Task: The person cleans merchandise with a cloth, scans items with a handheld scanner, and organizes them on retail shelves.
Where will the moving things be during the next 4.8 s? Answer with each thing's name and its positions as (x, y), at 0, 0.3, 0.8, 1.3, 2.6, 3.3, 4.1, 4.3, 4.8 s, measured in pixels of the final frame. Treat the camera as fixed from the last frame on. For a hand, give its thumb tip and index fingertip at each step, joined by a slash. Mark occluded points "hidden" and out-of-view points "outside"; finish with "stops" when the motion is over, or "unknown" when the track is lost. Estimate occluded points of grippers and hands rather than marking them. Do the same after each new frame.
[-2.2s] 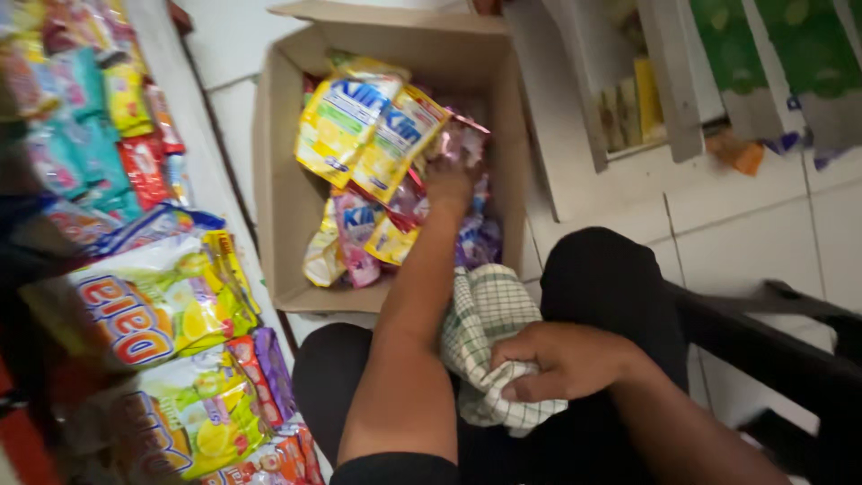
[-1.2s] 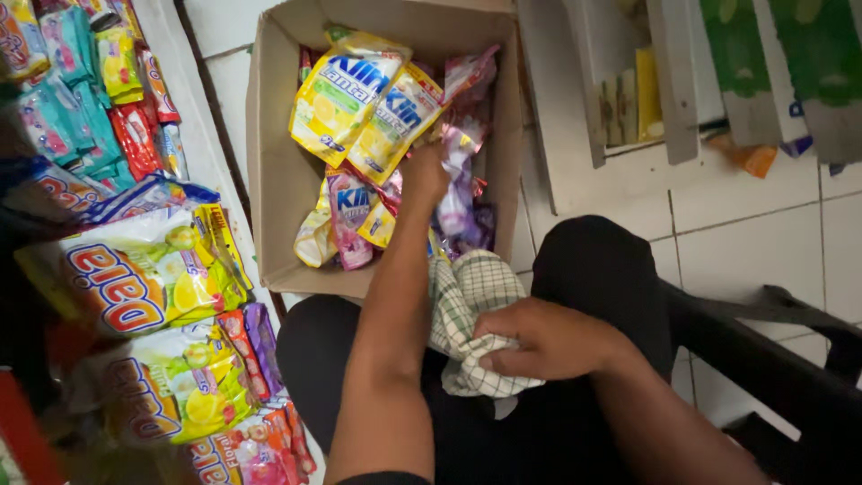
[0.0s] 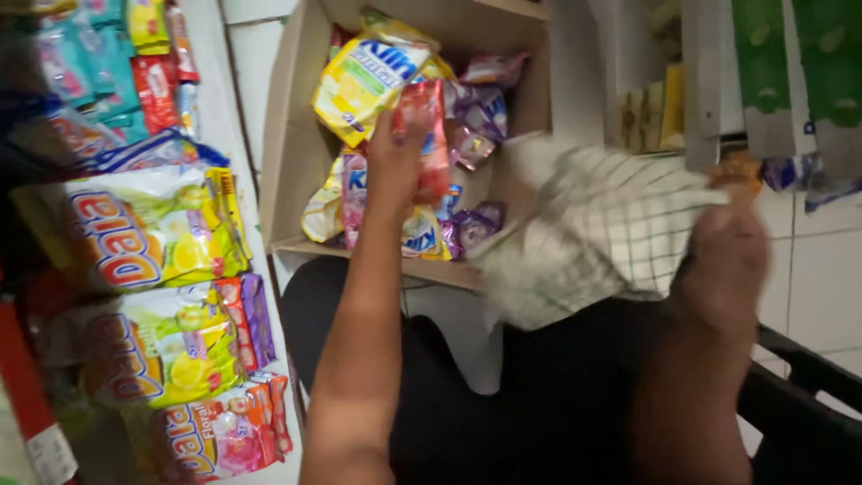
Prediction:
green checkered white cloth: (593, 229) (549, 180) (423, 174) (408, 167) (506, 174) (438, 137) (544, 139) (534, 157) (493, 140)
red Klin detergent pouch: (423, 137) (397, 203) hidden hidden (432, 170) (440, 177) (449, 184) (415, 164) (468, 198)
left hand: (420, 115)/(422, 116) (351, 170)/(403, 159) (399, 233)/(398, 162) (369, 168)/(394, 132) (365, 176)/(385, 152) (380, 156)/(434, 134) (424, 203)/(439, 166) (395, 180)/(415, 152) (458, 201)/(465, 153)
right hand: (695, 200)/(688, 206) (611, 243)/(582, 182) (393, 248)/(393, 176) (390, 232)/(404, 154) (492, 177)/(484, 152) (412, 240)/(401, 172) (513, 126)/(514, 77) (493, 181)/(489, 123) (477, 133)/(481, 120)

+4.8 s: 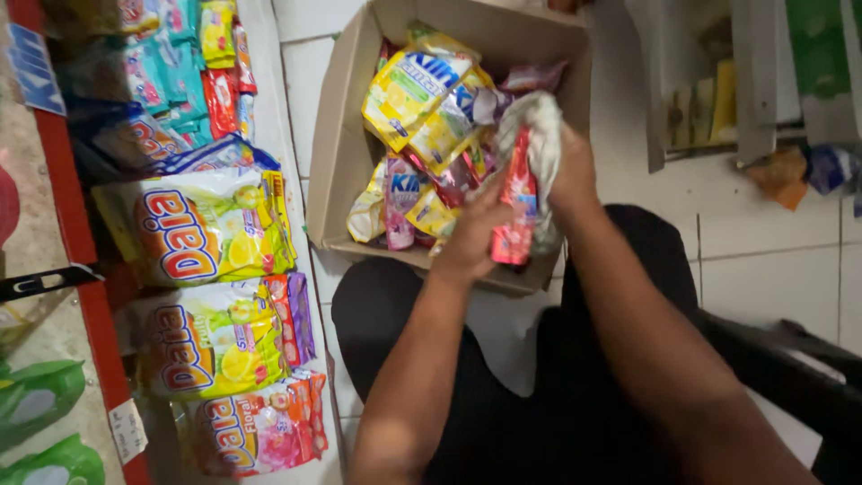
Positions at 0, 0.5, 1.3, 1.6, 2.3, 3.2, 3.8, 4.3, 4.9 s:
green checkered white cloth: (536, 148) (496, 213) (510, 157) stops
red Klin detergent pouch: (516, 199) (447, 165) (396, 256) hidden hidden hidden hidden hidden hidden
left hand: (510, 199)/(516, 156) (418, 152)/(435, 146) (353, 281)/(373, 227) unknown
right hand: (528, 137)/(530, 126) (475, 208)/(470, 187) (422, 276)/(424, 206) unknown

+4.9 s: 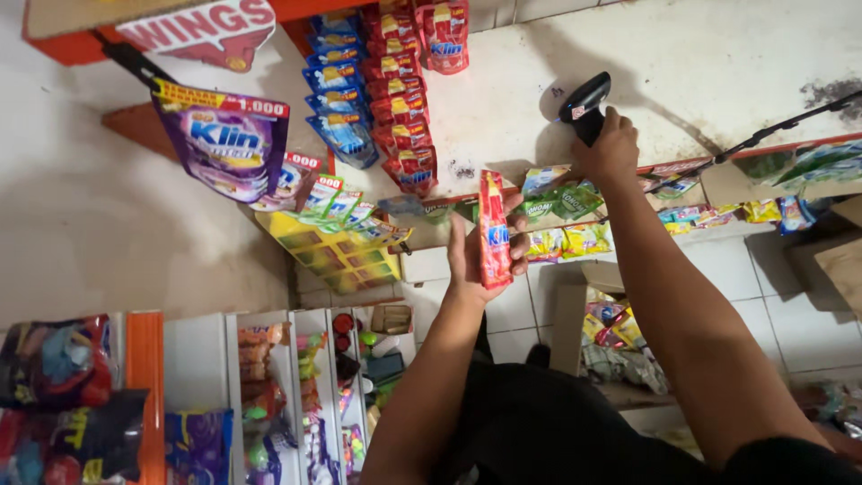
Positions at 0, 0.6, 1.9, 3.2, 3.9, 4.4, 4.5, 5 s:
red Klin detergent pouch: (494, 229) (502, 187) (453, 50) hidden hidden hidden hidden hidden
yellow Klin floor cleaner pouch: (650, 317) (650, 317) (650, 317) (650, 317) (650, 317) (658, 339) (664, 349) (657, 339)
yellow Klin floor cleaner pouch: (661, 339) (661, 339) (661, 339) (661, 339) (658, 342) (665, 350) (667, 361) (670, 353)
left hand: (450, 215)/(516, 197) (460, 199)/(500, 194) (438, 247)/(456, 252) (595, 378)/(592, 376) (607, 333)/(612, 333) (612, 319)/(614, 320) (613, 317)/(616, 318) (621, 324)/(624, 324)
right hand: (577, 135)/(610, 103) (532, 144)/(531, 154) (476, 20)/(476, 14) (607, 417)/(599, 414) (615, 318)/(645, 318) (662, 355)/(669, 356) (669, 368)/(673, 368) (631, 333)/(631, 345)

